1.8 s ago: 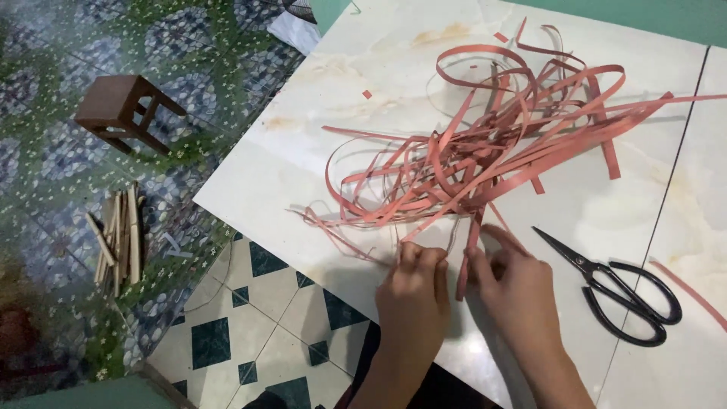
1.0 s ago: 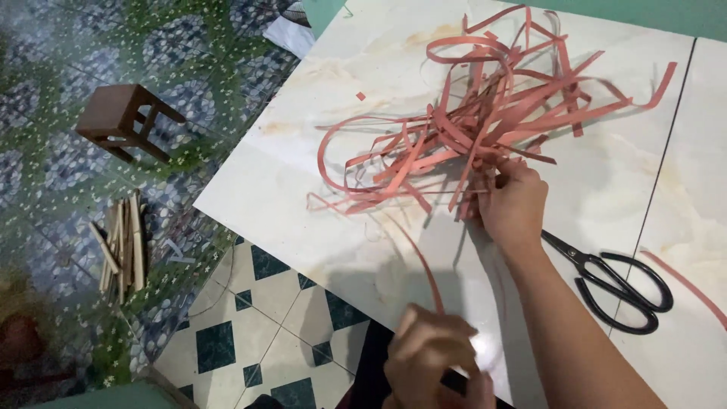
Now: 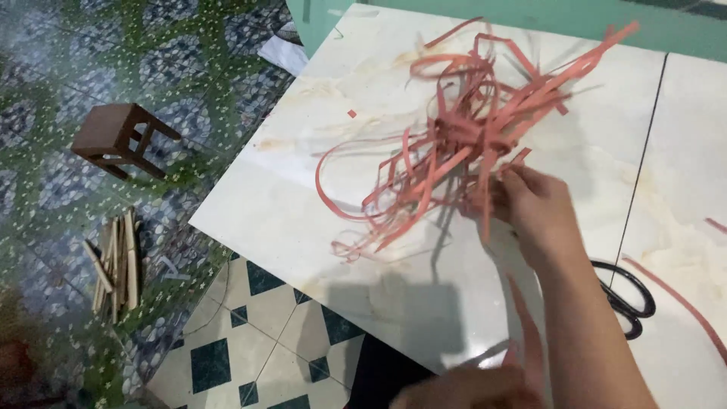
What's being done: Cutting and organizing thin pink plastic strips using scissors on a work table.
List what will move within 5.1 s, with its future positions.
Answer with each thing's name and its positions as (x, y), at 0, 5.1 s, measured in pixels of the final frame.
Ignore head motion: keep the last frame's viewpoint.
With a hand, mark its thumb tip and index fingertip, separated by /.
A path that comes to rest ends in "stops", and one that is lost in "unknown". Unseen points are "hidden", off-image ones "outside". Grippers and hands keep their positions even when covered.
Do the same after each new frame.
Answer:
tangled bundle of pink strips: (463, 136) (384, 122)
right hand: (497, 167)/(480, 178) outside

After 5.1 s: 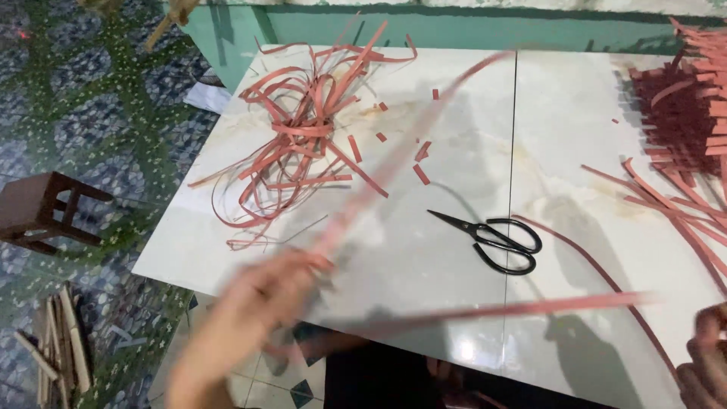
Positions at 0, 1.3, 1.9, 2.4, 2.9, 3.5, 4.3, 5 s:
long bent pink strip: (415, 131) (487, 135) (503, 139) (504, 144) (503, 149) (491, 145) (485, 125) (481, 130)
short curved pink strip: (610, 283) (602, 279) (594, 312) (562, 324) (555, 298) (514, 245) (509, 206) (502, 206)
left hand: (307, 280)/(327, 281) (486, 332)/(486, 355) (564, 318)/(567, 314) (571, 306)/(569, 306) (557, 298)/(571, 294) (531, 258)/(538, 279) (535, 223)/(539, 253) (529, 227)/(536, 251)
right hand: outside/(707, 350) (627, 305)/(627, 305) (599, 351)/(580, 334) (577, 349)/(562, 341) (562, 316)/(565, 322) (543, 353)/(521, 350) (542, 402)/(520, 394) (537, 408)/(517, 394)

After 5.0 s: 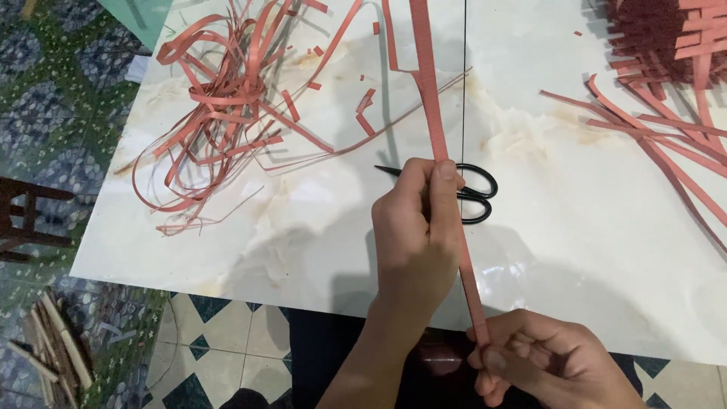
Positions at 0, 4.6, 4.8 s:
long bent pink strip: (394, 57) (401, 20) (392, 16)
left hand: (446, 170)/(462, 197) (410, 222)/(439, 235) (387, 220)/(419, 232)
right hand: (488, 358)/(469, 346) (701, 280)/(680, 265) (530, 226)/(514, 216)

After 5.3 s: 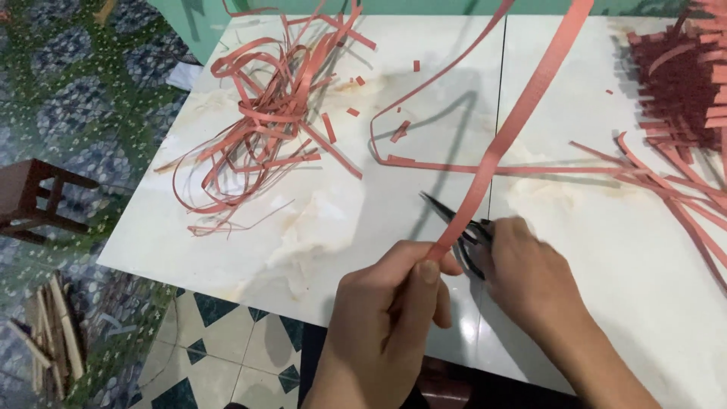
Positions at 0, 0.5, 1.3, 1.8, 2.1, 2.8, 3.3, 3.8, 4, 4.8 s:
black scissors: (468, 231) (561, 325) (545, 334) (529, 317) (492, 285) (443, 255) stops
long bent pink strip: (449, 66) (468, 74) (579, 111) (490, 122) stops
short curved pink strip: hidden hidden hidden hidden hidden hidden (512, 325) (707, 291) outside (694, 261)
short pink strip: hidden hidden hidden (471, 268) (396, 345) (418, 316) (491, 339) (441, 339) (432, 339) (432, 338)
left hand: (430, 263)/(457, 276) (463, 286)/(483, 310) (495, 307)/(507, 339) (469, 275)/(482, 303) (427, 245)/(463, 272) (368, 203)/(403, 205) (495, 297)/(510, 315) (440, 289)/(473, 328) (433, 286)/(463, 325) (433, 287)/(463, 328)
right hand: (485, 248)/(498, 252) (569, 322)/(564, 373) (543, 383)/(564, 376) (509, 326)/(540, 336) (490, 294)/(497, 280) (435, 339)/(405, 335) (524, 363)/(513, 374) (715, 305)/(717, 301) outside (703, 272)/(710, 274)

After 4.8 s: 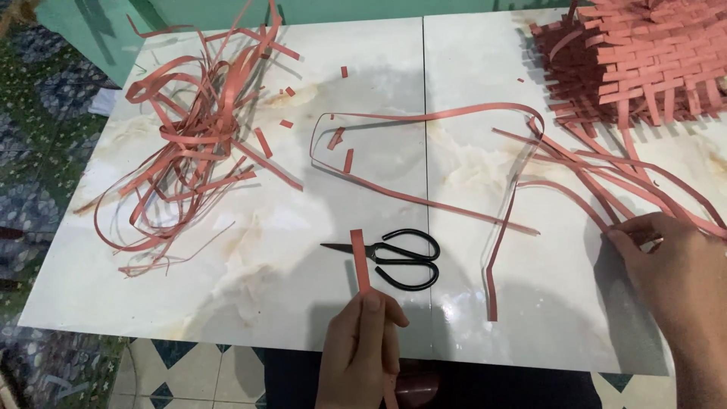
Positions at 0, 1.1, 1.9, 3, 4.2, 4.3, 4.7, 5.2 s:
long bent pink strip: (411, 118) (411, 118) (412, 107) (335, 96) (341, 97) stops
short curved pink strip: (602, 225) (628, 218) (628, 218) (628, 218) (628, 218) (628, 218) (628, 218) (612, 227)
short pink strip: (377, 341) (378, 344) (367, 342) (370, 346) (608, 257) (596, 251) stops
left hand: (372, 291)/(407, 324) (368, 291)/(403, 326) (355, 292)/(390, 322) (359, 291)/(397, 312) (404, 291)/(419, 299) (407, 293)/(420, 300) (366, 289)/(387, 298) (369, 291)/(392, 303)
right hand: (614, 232)/(620, 233) (550, 217)/(549, 238) (488, 207)/(501, 211) (416, 263)/(416, 243) (624, 271)/(625, 267) (612, 264)/(618, 265) (711, 244)/(709, 252) (595, 269)/(618, 262)

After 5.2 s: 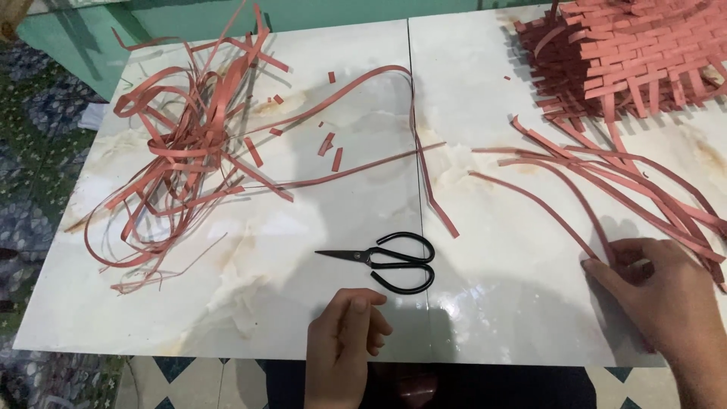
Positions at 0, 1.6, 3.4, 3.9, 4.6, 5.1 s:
long bent pink strip: (325, 102) (325, 102) (325, 102) (325, 102) (309, 106) (336, 118)
short curved pink strip: (595, 223) (401, 285) (568, 236) (564, 188) stops
short pink strip: (579, 242) (429, 275) (567, 245) (501, 296) (364, 353) (434, 287)
left hand: (360, 297)/(385, 308) (361, 201)/(372, 234) (468, 202)/(464, 206) (324, 272)/(334, 279) (300, 302)/(313, 320) (376, 172)/(391, 182)
right hand: (586, 263)/(609, 255) (491, 360)/(486, 363) (650, 290)/(648, 303) unknown

